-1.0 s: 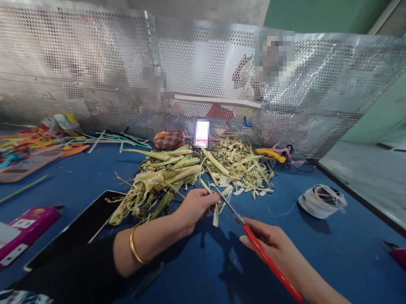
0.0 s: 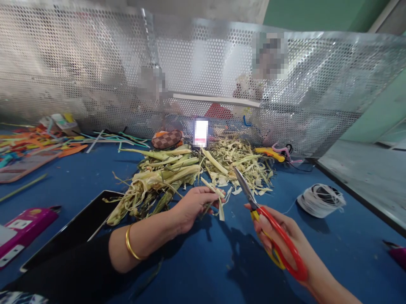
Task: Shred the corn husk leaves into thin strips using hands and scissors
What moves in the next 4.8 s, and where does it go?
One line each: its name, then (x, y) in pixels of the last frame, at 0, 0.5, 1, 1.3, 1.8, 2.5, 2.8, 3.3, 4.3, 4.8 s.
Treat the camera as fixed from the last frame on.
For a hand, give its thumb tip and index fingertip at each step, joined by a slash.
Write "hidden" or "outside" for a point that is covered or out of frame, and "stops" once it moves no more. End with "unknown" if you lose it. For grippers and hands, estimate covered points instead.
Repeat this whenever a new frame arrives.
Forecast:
red and yellow handled scissors: (261, 216) (259, 221) (257, 232) (255, 231) (258, 224) (264, 234) (256, 233) (256, 230) (258, 228) (261, 227)
small frayed corn husk piece: (219, 198) (221, 201) (221, 208) (221, 209) (221, 207) (212, 185) (210, 180) (212, 183) stops
left hand: (225, 196)/(224, 200) (225, 194)/(222, 201) (227, 199)/(227, 210) (228, 202)/(228, 212) (227, 196)/(227, 206) (216, 185)/(213, 182) (210, 176)/(207, 174) (212, 181)/(209, 178) (215, 185)/(213, 184) (215, 184)/(212, 183)
right hand: (253, 218)/(243, 207) (256, 232)/(243, 211) (248, 239)/(237, 235) (245, 240)/(238, 239) (248, 227)/(240, 219) (252, 242)/(245, 216) (245, 244)/(237, 225) (245, 237)/(240, 216) (246, 233)/(242, 212) (247, 234)/(245, 213)

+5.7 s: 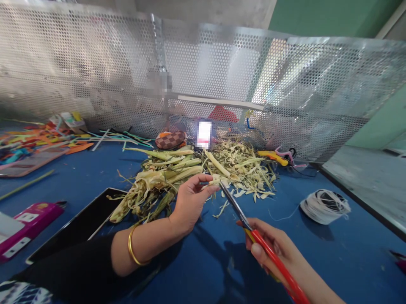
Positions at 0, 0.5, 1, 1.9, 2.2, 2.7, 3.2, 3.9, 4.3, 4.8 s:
small frayed corn husk piece: (214, 182) (217, 187) (219, 189) (220, 191) (220, 192) (215, 184) (216, 188) (218, 192) stops
left hand: (219, 187)/(214, 181) (219, 191)/(222, 188) (217, 191)/(221, 190) (216, 193)/(223, 192) (218, 192)/(223, 192) (220, 190)/(215, 185) (218, 192)/(213, 193) (218, 195)/(217, 198) stops
right hand: (247, 241)/(235, 225) (252, 241)/(236, 224) (250, 237)/(238, 225) (248, 233)/(237, 232) (248, 238)/(238, 235) (271, 237)/(239, 231) (270, 236)/(240, 239) (264, 233)/(238, 243) (262, 227)/(237, 245) (261, 229)/(238, 247)

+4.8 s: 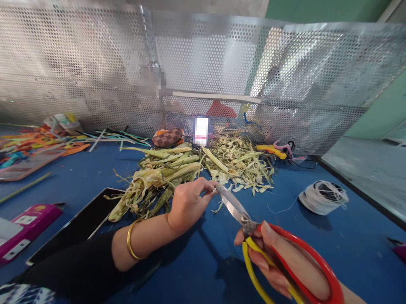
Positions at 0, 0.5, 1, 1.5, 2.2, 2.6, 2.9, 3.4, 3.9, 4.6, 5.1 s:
red and yellow handled scissors: (254, 234) (253, 235) (269, 212) (246, 230) (246, 281) stops
small frayed corn husk piece: (215, 187) (214, 188) (217, 183) (217, 197) (209, 214) (218, 216) (218, 214) (210, 214) stops
left hand: (214, 191)/(213, 195) (214, 192)/(213, 196) (219, 186)/(215, 178) (219, 187)/(214, 187) (213, 201)/(210, 205) (226, 221)/(219, 223) (227, 219)/(223, 220) (215, 205)/(209, 207) (219, 208)/(207, 208) (216, 206)/(204, 209) (217, 210)/(207, 209)
right hand: (258, 222)/(236, 241) (254, 227)/(236, 245) (257, 212)/(260, 202) (250, 230)/(240, 214) (205, 212)/(211, 213) (218, 208)/(222, 212) (217, 211)/(222, 216) (211, 218)/(217, 226) (217, 214)/(220, 223) (214, 212)/(217, 218) (212, 216)/(216, 227)

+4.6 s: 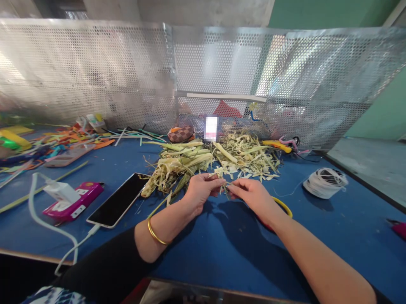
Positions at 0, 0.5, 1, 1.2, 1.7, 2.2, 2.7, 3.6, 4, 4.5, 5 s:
left hand: (230, 180)/(219, 185) (231, 184)/(222, 185) (233, 187)/(224, 188) (233, 185)/(226, 186) (232, 183)/(221, 189) (232, 183)/(223, 187) (236, 196)/(231, 198) (234, 188)/(228, 191) (239, 190)/(235, 195) (239, 190)/(233, 198) (239, 188)/(229, 198)
right hand: (228, 187)/(230, 193) (226, 190)/(230, 199) (233, 190)/(235, 196) (230, 191)/(232, 195) (227, 194)/(228, 198) (233, 181)/(237, 189) (229, 186)/(232, 178) (232, 184)/(234, 189) (232, 183)/(232, 184) (230, 184)/(231, 186) (237, 176)/(235, 181)

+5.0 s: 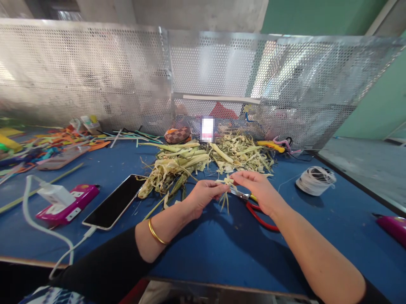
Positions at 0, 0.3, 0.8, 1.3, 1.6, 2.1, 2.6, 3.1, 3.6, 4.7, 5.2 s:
long pale green corn husk leaf: (247, 150) (247, 150) (247, 150) (247, 150) (247, 150) (243, 148) (240, 151) (231, 167) (236, 173) stops
left hand: (234, 187)/(225, 197) (229, 181)/(225, 191) (212, 167)/(212, 175) (221, 178)/(221, 186) (222, 180)/(222, 189) (221, 182)/(221, 191) (230, 161)/(229, 167) (232, 173)/(228, 180) (234, 181)/(234, 184) (239, 181)/(233, 185) (234, 177)/(229, 183)
right hand: (232, 176)/(231, 180) (228, 184)/(235, 191) (263, 154)/(250, 162) (237, 176)/(235, 178) (246, 153)/(241, 153) (244, 153)/(241, 153) (241, 170)/(234, 170) (238, 187)/(229, 187) (235, 174)/(239, 181) (236, 174)/(239, 179) (236, 174)/(237, 175)

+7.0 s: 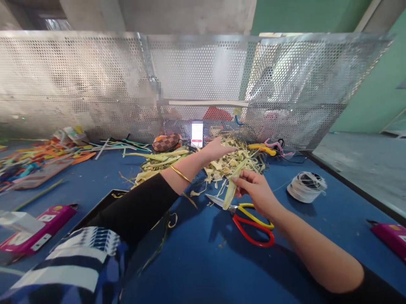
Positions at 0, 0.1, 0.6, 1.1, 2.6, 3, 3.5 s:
long pale green corn husk leaf: (232, 187) (233, 187) (222, 184) (215, 179) (206, 163) (223, 182) (208, 206)
left hand: (236, 153)/(231, 153) (240, 155)/(235, 155) (223, 171)/(221, 178) (208, 161)/(208, 167) (214, 166)/(212, 173) (226, 178)/(224, 182) (212, 170)/(212, 172)
right hand: (230, 179)/(236, 186) (230, 180)/(237, 186) (224, 191)/(224, 193) (221, 191)/(226, 204) (232, 181)/(230, 182) (231, 192)/(221, 197) (210, 228)/(207, 228)

